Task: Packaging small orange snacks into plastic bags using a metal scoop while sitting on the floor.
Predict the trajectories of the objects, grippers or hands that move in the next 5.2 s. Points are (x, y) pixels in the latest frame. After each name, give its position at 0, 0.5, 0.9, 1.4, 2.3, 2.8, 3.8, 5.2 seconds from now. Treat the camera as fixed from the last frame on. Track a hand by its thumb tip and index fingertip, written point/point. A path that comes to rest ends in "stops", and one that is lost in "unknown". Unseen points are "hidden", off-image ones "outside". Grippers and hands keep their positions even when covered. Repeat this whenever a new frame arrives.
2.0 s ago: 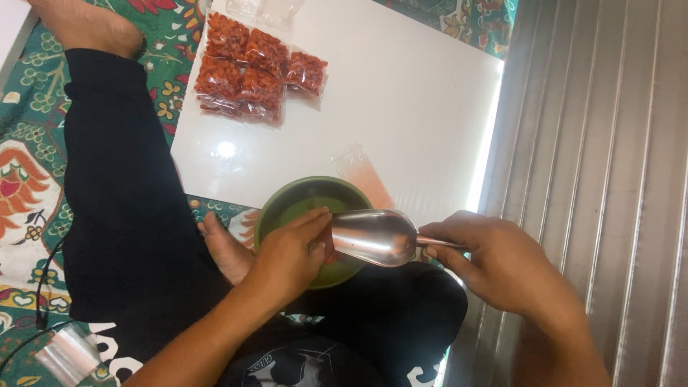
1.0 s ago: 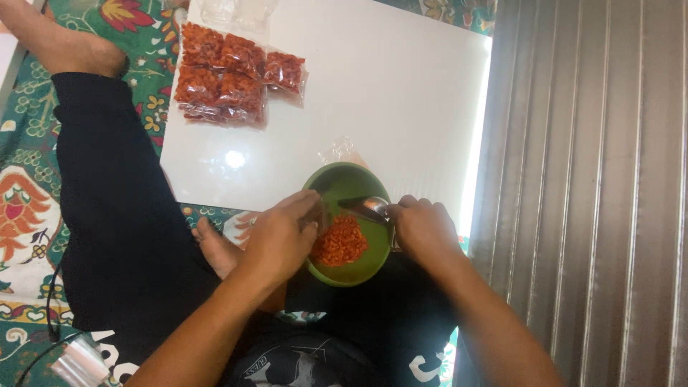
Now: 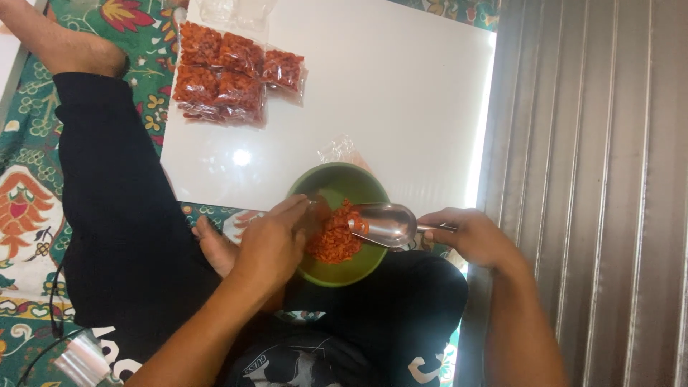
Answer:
metal scoop: (389, 225) (386, 227) (374, 229) (382, 216) (372, 220) (367, 227) (364, 231) (369, 229)
green plastic bowl: (339, 225) (319, 226) (319, 226) (328, 225) (342, 222) (337, 223) (318, 226) (330, 222)
small clear snack bag: (316, 216) (326, 232) (325, 235) (305, 212) (314, 219) (316, 220) (316, 235) (317, 222)
left hand: (301, 233)/(308, 202) (318, 240)/(326, 209) (319, 242)/(326, 211) (291, 220)/(298, 190) (309, 225)/(318, 202) (302, 228)/(314, 207) (307, 239)/(317, 209) (308, 226)/(321, 210)
right hand: (429, 234)/(423, 223) (437, 235)/(425, 219) (424, 239)/(413, 220) (421, 221)/(412, 208) (406, 225)/(393, 218) (401, 232)/(395, 222) (410, 243)/(399, 224) (405, 233)/(397, 223)

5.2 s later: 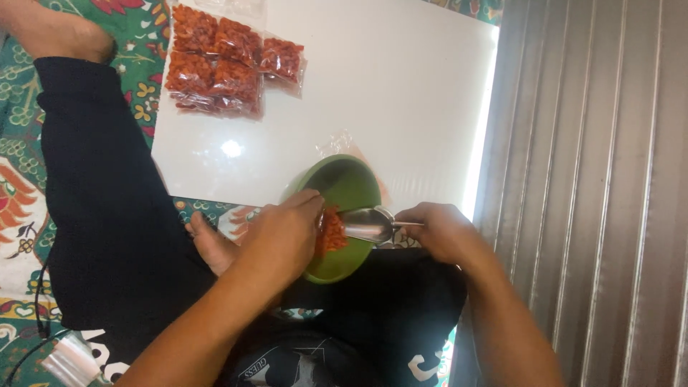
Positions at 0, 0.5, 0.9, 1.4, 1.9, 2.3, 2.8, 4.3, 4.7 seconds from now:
metal scoop: (372, 225) (373, 197) (361, 211) (378, 215) (379, 219) (374, 222) (365, 227) (328, 250) (322, 246)
green plastic bowl: (333, 218) (336, 221) (336, 218) (335, 219) (329, 221) (307, 217) stops
small clear snack bag: (320, 218) (326, 223) (336, 220) (329, 223) (302, 221) (305, 229) (312, 232) (309, 233) (322, 238)
left hand: (311, 222)/(324, 206) (318, 229)/(331, 212) (325, 227)/(339, 208) (319, 229)/(332, 208) (294, 231)/(305, 208) (296, 238)/(306, 209) (307, 239)/(315, 208) (300, 237)/(308, 197) (319, 250)/(335, 207)
right hand: (409, 229)/(400, 219) (408, 208)/(400, 196) (396, 213)/(386, 205) (414, 225)/(408, 214) (417, 230)/(412, 218) (421, 230)/(412, 214) (416, 233)/(407, 215) (355, 251)/(357, 245) (317, 247)/(329, 215)

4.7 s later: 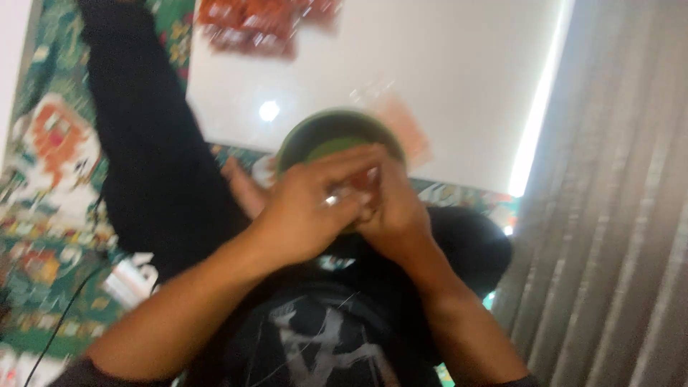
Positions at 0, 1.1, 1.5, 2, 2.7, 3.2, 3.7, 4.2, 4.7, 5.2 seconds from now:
metal scoop: (353, 204) (338, 194) (338, 194) (338, 194) (338, 194) (338, 194) (338, 194) (347, 201) (401, 180) (394, 193)
green plastic bowl: (341, 163) (341, 163) (341, 163) (341, 163) (341, 163) (341, 163) (341, 163) (341, 163) (352, 178) (351, 179)
small clear snack bag: (363, 187) (333, 249) (345, 246) (373, 237) (366, 240) (358, 243) (346, 236) (320, 167) (351, 177) (355, 182)
left hand: (360, 200)/(380, 155) (336, 275)/(351, 245) (349, 272)/(351, 241) (364, 275)/(370, 247) (359, 269)/(367, 246) (340, 264)/(347, 242) (326, 249)/(332, 225) (313, 193)/(310, 165) (332, 204)/(337, 175) (340, 204)/(349, 173)
right hand: (352, 201)/(367, 168) (340, 245)/(322, 218) (352, 239)/(354, 236) (382, 231)/(381, 231) (376, 228)/(377, 224) (384, 257)/(420, 211) (384, 203)/(386, 189) (365, 226)/(372, 223) (427, 195)/(429, 181) (428, 196)/(424, 191)

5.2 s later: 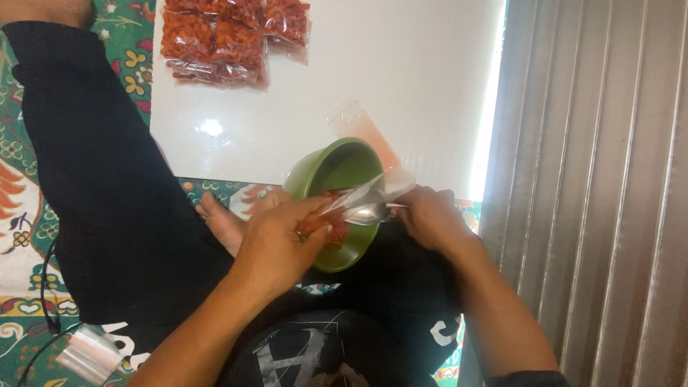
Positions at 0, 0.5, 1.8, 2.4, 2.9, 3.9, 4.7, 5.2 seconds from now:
metal scoop: (368, 209) (375, 201) (404, 203) (401, 202) (381, 190) (357, 206) (431, 189) (404, 197)
green plastic bowl: (334, 204) (335, 201) (320, 200) (320, 200) (323, 200) (342, 197) (322, 200) (322, 200)
small clear snack bag: (340, 207) (315, 202) (314, 231) (313, 228) (286, 184) (318, 182) (302, 213) (308, 229)
left hand: (328, 230)/(333, 199) (298, 229)/(299, 202) (287, 249)/(297, 230) (289, 247)/(297, 228) (277, 212)/(273, 191) (303, 206)/(296, 183) (274, 240)/(279, 223) (281, 254)/(286, 238)
right hand: (400, 208)/(394, 202) (414, 209)/(408, 197) (471, 210)/(455, 196) (475, 217)/(457, 195) (428, 193)/(419, 178) (393, 212)/(386, 200) (475, 203)/(466, 186) (455, 199)/(442, 186)

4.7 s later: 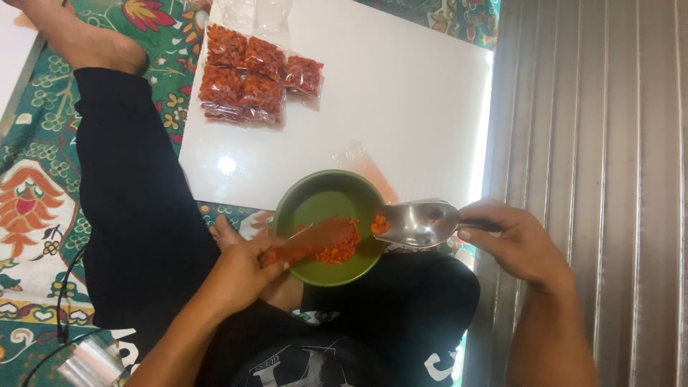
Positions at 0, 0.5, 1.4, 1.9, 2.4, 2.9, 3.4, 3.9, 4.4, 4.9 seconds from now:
metal scoop: (424, 224) (399, 229) (416, 193) (345, 231) (339, 250) (328, 234) stops
small clear snack bag: (307, 242) (312, 257) (315, 241) (319, 236) (316, 229) (321, 240) (327, 239) stops
left hand: (281, 265)/(286, 250) (286, 279)/(292, 264) (294, 269)/(301, 245) (311, 265)/(313, 245) (320, 265)/(319, 246) (323, 273)/(322, 253) (326, 275)/(324, 258) stops
right hand: (463, 237)/(455, 222) (443, 232)/(432, 220) (456, 216)/(452, 196) (366, 241)/(368, 236) (345, 253)/(348, 234) (337, 246)/(335, 245) (334, 251)/(337, 240) (341, 244)/(339, 246) (338, 246)/(337, 252) (330, 251)/(330, 250)

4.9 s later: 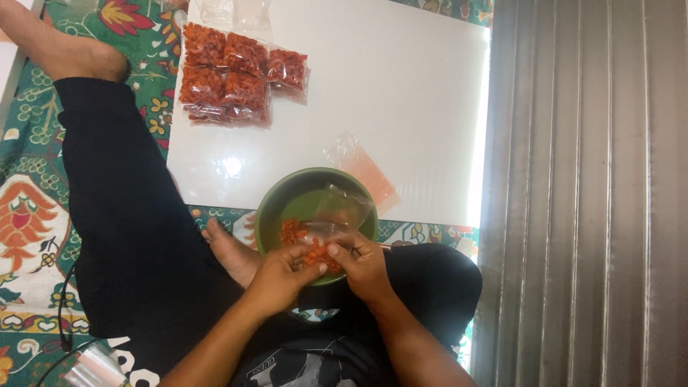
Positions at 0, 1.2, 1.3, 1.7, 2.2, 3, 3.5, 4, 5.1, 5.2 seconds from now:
left hand: (329, 270)/(327, 255) (326, 271)/(323, 263) (325, 271)/(323, 261) (330, 262)/(327, 251) (327, 263)/(322, 250) (328, 264)/(324, 254) (331, 262)/(327, 253) (325, 260)/(323, 252) (310, 237)/(325, 242) (316, 244)/(325, 246)
right hand: (329, 248)/(330, 247) (336, 244)/(334, 249) (334, 245)/(333, 251) (334, 243)/(332, 249) (334, 240)/(332, 246) (331, 243)/(331, 250) (331, 241)/(332, 248) (335, 240)/(332, 247) (348, 228)/(343, 239) (347, 229)/(342, 236)

